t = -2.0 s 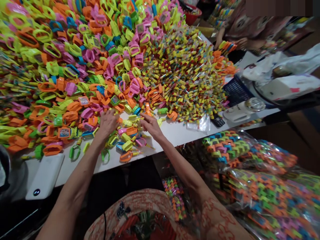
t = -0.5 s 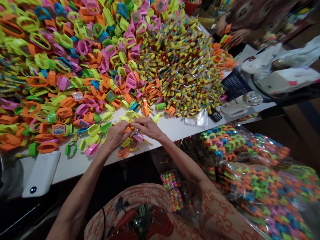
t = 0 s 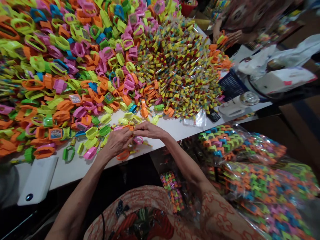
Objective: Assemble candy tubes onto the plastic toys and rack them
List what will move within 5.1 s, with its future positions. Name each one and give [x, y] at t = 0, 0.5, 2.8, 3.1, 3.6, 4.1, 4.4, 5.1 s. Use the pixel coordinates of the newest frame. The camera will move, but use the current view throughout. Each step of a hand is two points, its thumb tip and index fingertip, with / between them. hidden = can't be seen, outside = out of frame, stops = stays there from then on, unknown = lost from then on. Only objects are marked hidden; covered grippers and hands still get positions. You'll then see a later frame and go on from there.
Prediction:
orange plastic toy watch: hidden hidden [87, 120] [84, 118] [103, 125] hidden hidden hidden
green plastic toy watch: hidden hidden hidden hidden hidden [95, 120] [98, 123] [107, 134]
candy tube with yellow cap: hidden hidden hidden hidden [117, 117] [135, 122] [132, 124] [109, 129]
left hand: [132, 136]/[130, 136] [106, 120]/[104, 119] [92, 120]/[86, 120] [89, 116]/[86, 119] [108, 126]/[103, 126] [95, 123]/[89, 120] [93, 125]/[90, 119] [110, 136]/[109, 134]
right hand: [130, 133]/[138, 137] [151, 111]/[149, 110] [147, 112]/[148, 114] [145, 109]/[145, 109] [118, 120]/[119, 117] [136, 125]/[137, 122] [132, 127]/[134, 124] [106, 132]/[106, 127]

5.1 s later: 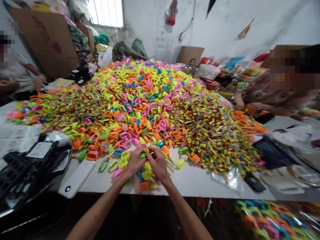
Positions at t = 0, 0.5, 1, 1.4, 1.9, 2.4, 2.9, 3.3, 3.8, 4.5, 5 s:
green plastic toy watch: [143, 155] [137, 161] [137, 160] [138, 161] [141, 158] [141, 160] [144, 158] [146, 151] stops
pink plastic toy watch: hidden hidden hidden hidden hidden hidden hidden hidden [129, 138] [132, 142] [125, 145]
candy tube with yellow cap: [149, 151] [140, 157] [140, 158] [142, 157] [146, 158] [147, 159] [149, 156] hidden hidden hidden hidden
candy tube with yellow cap: hidden hidden hidden hidden hidden hidden hidden hidden [174, 142] [146, 147] [134, 152]
left hand: [145, 158]/[145, 156] [140, 165]/[140, 162] [137, 160]/[138, 159] [139, 159]/[139, 159] [142, 163]/[143, 162] [147, 165]/[144, 166] [152, 160]/[149, 163] [132, 141]/[131, 140] [131, 142]/[130, 137] [137, 145]/[133, 142] [131, 144]/[125, 144]
right hand: [147, 152]/[146, 149] [140, 158]/[140, 157] [140, 160]/[140, 159] [143, 158]/[142, 160] [149, 160]/[146, 159] [149, 163]/[146, 162] [149, 160]/[146, 160] [178, 144]/[176, 143] [172, 142]/[173, 141] [144, 149]/[143, 147] [131, 153]/[134, 156]

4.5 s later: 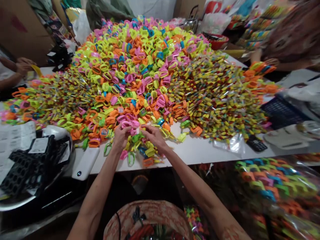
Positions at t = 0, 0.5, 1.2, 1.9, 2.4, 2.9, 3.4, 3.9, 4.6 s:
pink plastic toy watch: [127, 125] [121, 129] [121, 136] [133, 137] [138, 134] [138, 141] [142, 143] [144, 144] [145, 146]
candy tube with yellow cap: [142, 127] [130, 135] [130, 133] [140, 135] [144, 129] [143, 137] [145, 138] [146, 137] [149, 140]
left hand: [133, 127]/[128, 125] [125, 127]/[120, 128] [126, 138]/[124, 136] [139, 137]/[133, 134] [142, 132]/[137, 130] [145, 140]/[143, 139] [148, 142]/[146, 141] [149, 142]/[147, 140] [151, 145]/[150, 144]
right hand: [140, 130]/[139, 128] [127, 136]/[132, 138] [131, 133]/[130, 125] [140, 136]/[140, 136] [141, 128]/[141, 129] [144, 136]/[144, 140] [145, 139]/[146, 140] [147, 139]/[145, 139] [151, 142]/[151, 143]

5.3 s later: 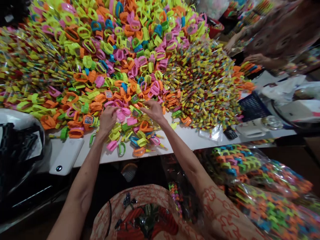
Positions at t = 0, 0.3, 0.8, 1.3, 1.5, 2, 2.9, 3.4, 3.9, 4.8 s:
pink plastic toy watch: [120, 115] [116, 115] [120, 121] [127, 132] [128, 133] [135, 129] [135, 137] [139, 139] [130, 140] [133, 145]
left hand: [117, 113]/[120, 109] [115, 113]/[115, 114] [121, 128]/[118, 124] [128, 133]/[125, 130] [130, 132]/[126, 131] unknown
right hand: [139, 108]/[140, 106] [120, 114]/[119, 116] [122, 127]/[124, 126] [130, 132]/[129, 131] [131, 132]/[130, 134] [132, 128]/[135, 131] [127, 133]/[134, 133] [131, 133]/[139, 132] [133, 135]/[134, 135] [137, 141]/[138, 142]

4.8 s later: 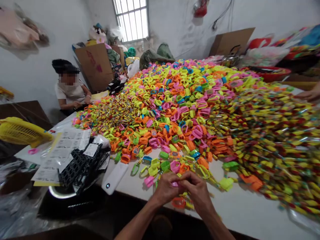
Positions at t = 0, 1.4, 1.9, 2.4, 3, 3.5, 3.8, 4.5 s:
pink plastic toy watch: [175, 184] [179, 184] [172, 163] [167, 160] [172, 169] [174, 175] [178, 177] [175, 161]
candy tube with yellow cap: hidden hidden hidden hidden [184, 167] [183, 173] [187, 174] hidden
left hand: [186, 188]/[182, 188] [187, 188]/[188, 188] [182, 164]/[177, 163] [177, 161]/[173, 159] [182, 171]/[180, 169] [184, 178]/[184, 172] [187, 183]/[188, 179] [171, 146]/[168, 145]
right hand: [180, 182]/[181, 183] [187, 191]/[190, 182] [201, 157]/[202, 159] [215, 155]/[216, 155] [183, 168]/[182, 166] [183, 176]/[182, 175] [189, 183]/[187, 180] [219, 152]/[215, 153]

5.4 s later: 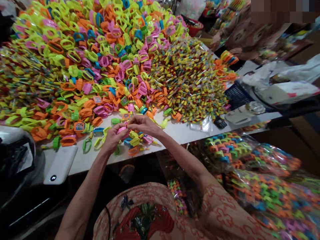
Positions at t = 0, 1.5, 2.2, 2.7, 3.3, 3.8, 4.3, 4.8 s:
pink plastic toy watch: [122, 129] [132, 132] [136, 132] hidden hidden hidden hidden hidden
orange plastic toy watch: hidden hidden hidden hidden [147, 103] [144, 118] [149, 127] [152, 127]
candy tube with yellow cap: [126, 124] [139, 128] [143, 128] hidden hidden hidden hidden hidden
candy tube with yellow cap: hidden hidden hidden hidden [159, 104] [152, 115] [153, 119] [157, 122]
left hand: [129, 129]/[127, 129] [139, 133]/[137, 131] [143, 132]/[142, 132] [146, 111]/[144, 109] [149, 103]/[145, 104] [151, 120]/[146, 118] [149, 127]/[146, 129] [150, 130]/[148, 131]
right hand: [126, 126]/[129, 125] [136, 128]/[141, 130] [141, 130]/[144, 131] [161, 109]/[159, 110] [161, 107]/[158, 106] [154, 117]/[151, 116] [156, 120]/[153, 120] [159, 120]/[155, 122]

